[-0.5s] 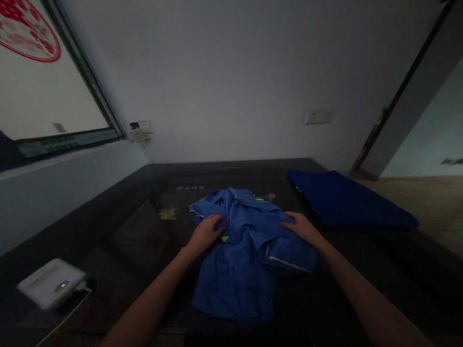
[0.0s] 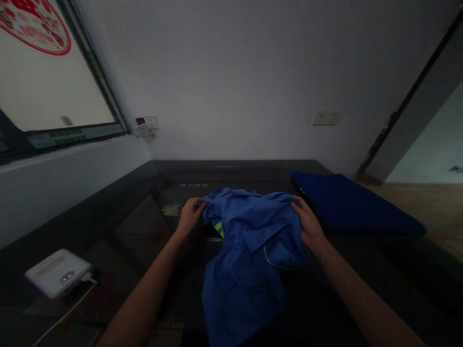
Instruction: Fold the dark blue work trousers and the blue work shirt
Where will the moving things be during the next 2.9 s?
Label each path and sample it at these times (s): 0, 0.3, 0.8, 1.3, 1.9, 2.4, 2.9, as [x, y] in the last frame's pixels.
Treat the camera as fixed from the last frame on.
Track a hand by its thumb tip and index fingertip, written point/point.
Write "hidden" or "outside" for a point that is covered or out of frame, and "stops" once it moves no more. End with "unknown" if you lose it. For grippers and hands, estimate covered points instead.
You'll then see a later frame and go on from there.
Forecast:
blue work shirt: [247, 246] [236, 255] [217, 263] [231, 259] [228, 250] [246, 235] [243, 230]
left hand: [204, 204]/[205, 203] [196, 192]/[201, 195] [210, 217]/[212, 210] [222, 265]/[233, 237] [192, 226]/[208, 224] [215, 196]/[217, 187] [260, 287]/[269, 268]
right hand: [289, 202]/[289, 198] [213, 231]/[206, 234] [229, 244]/[219, 242] [257, 228]/[253, 219] [297, 225]/[299, 227] [311, 227]/[310, 217] [284, 247]/[277, 228]

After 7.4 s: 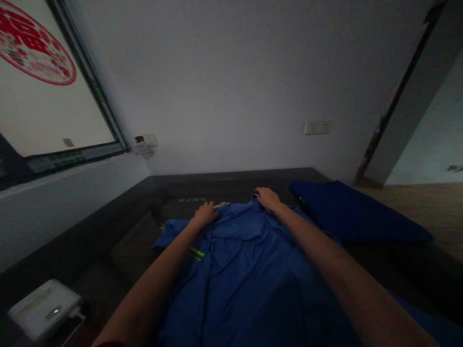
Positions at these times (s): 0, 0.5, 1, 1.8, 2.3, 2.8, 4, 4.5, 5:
blue work shirt: [246, 275] [240, 264] [242, 248] [246, 273] [240, 278] [246, 275] [249, 272] [249, 271] [252, 275]
left hand: [217, 214]/[214, 205] [207, 205]/[206, 202] [211, 176]/[208, 170] [226, 247]/[228, 231] [195, 243]/[199, 234] unknown
right hand: [259, 197]/[255, 192] [264, 198]/[261, 196] [270, 176]/[269, 174] [258, 239]/[256, 226] [265, 242]/[260, 231] [248, 310]/[238, 286] [225, 335]/[214, 303] [226, 334]/[214, 304] [236, 311]/[226, 292]

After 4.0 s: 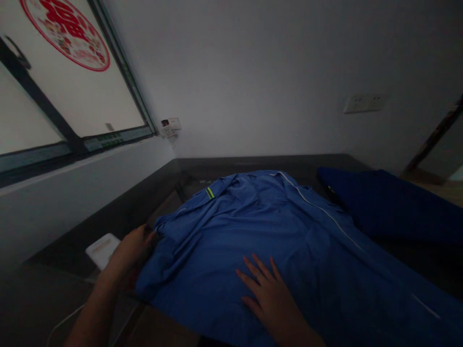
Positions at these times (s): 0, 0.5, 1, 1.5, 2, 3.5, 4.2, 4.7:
blue work shirt: [268, 251] [267, 250] [271, 253] [278, 253] [276, 253] [268, 256] [259, 256] [268, 258]
right hand: [243, 298]/[233, 271] [244, 298]/[234, 272] [253, 282]/[245, 264] [262, 274]/[255, 255] [241, 248]/[226, 226] [290, 304]/[270, 296] [279, 311]/[261, 307] [274, 342]/outside

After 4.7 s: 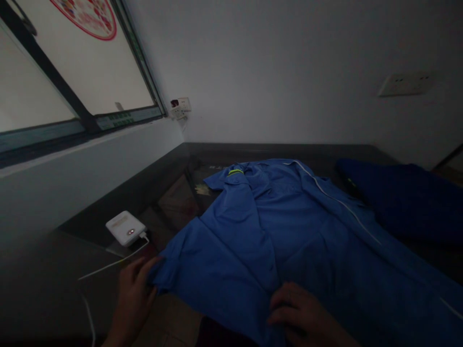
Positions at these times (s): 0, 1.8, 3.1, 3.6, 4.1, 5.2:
blue work shirt: [282, 246] [281, 247] [278, 231] [289, 230] [284, 234] [277, 235]
left hand: [151, 279]/[156, 261] [172, 272]/[169, 264] [246, 150]/[243, 152] unknown
right hand: [288, 324]/[269, 328] [299, 302]/[289, 270] [259, 224]/[260, 224] [267, 215]/[265, 207] [276, 221]/[268, 216] [259, 195]/[260, 185]

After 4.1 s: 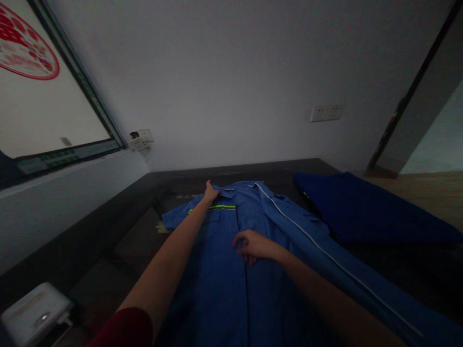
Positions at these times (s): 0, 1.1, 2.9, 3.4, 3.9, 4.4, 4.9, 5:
left hand: [222, 192]/[212, 180] [177, 213]/[171, 211] [148, 219]/[146, 212] [153, 230]/[148, 227] [147, 235]/[152, 230] [165, 222]/[163, 219] [150, 222]/[140, 222] [148, 220]/[141, 219]
right hand: [239, 255]/[232, 250] [221, 226]/[223, 215] [217, 215]/[223, 208] unknown

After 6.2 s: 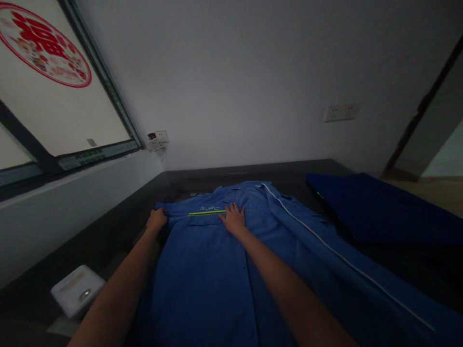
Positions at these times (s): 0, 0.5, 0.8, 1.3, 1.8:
blue work shirt: [250, 263] [254, 269] [254, 269] [259, 277] [260, 277]
left hand: [165, 218]/[166, 212] [219, 209]/[220, 201] [238, 213]/[236, 204] unknown
right hand: [220, 214]/[226, 207] [240, 219]/[238, 213] [345, 251]/[336, 240] [401, 295]/[408, 297] [435, 319]/[430, 315]

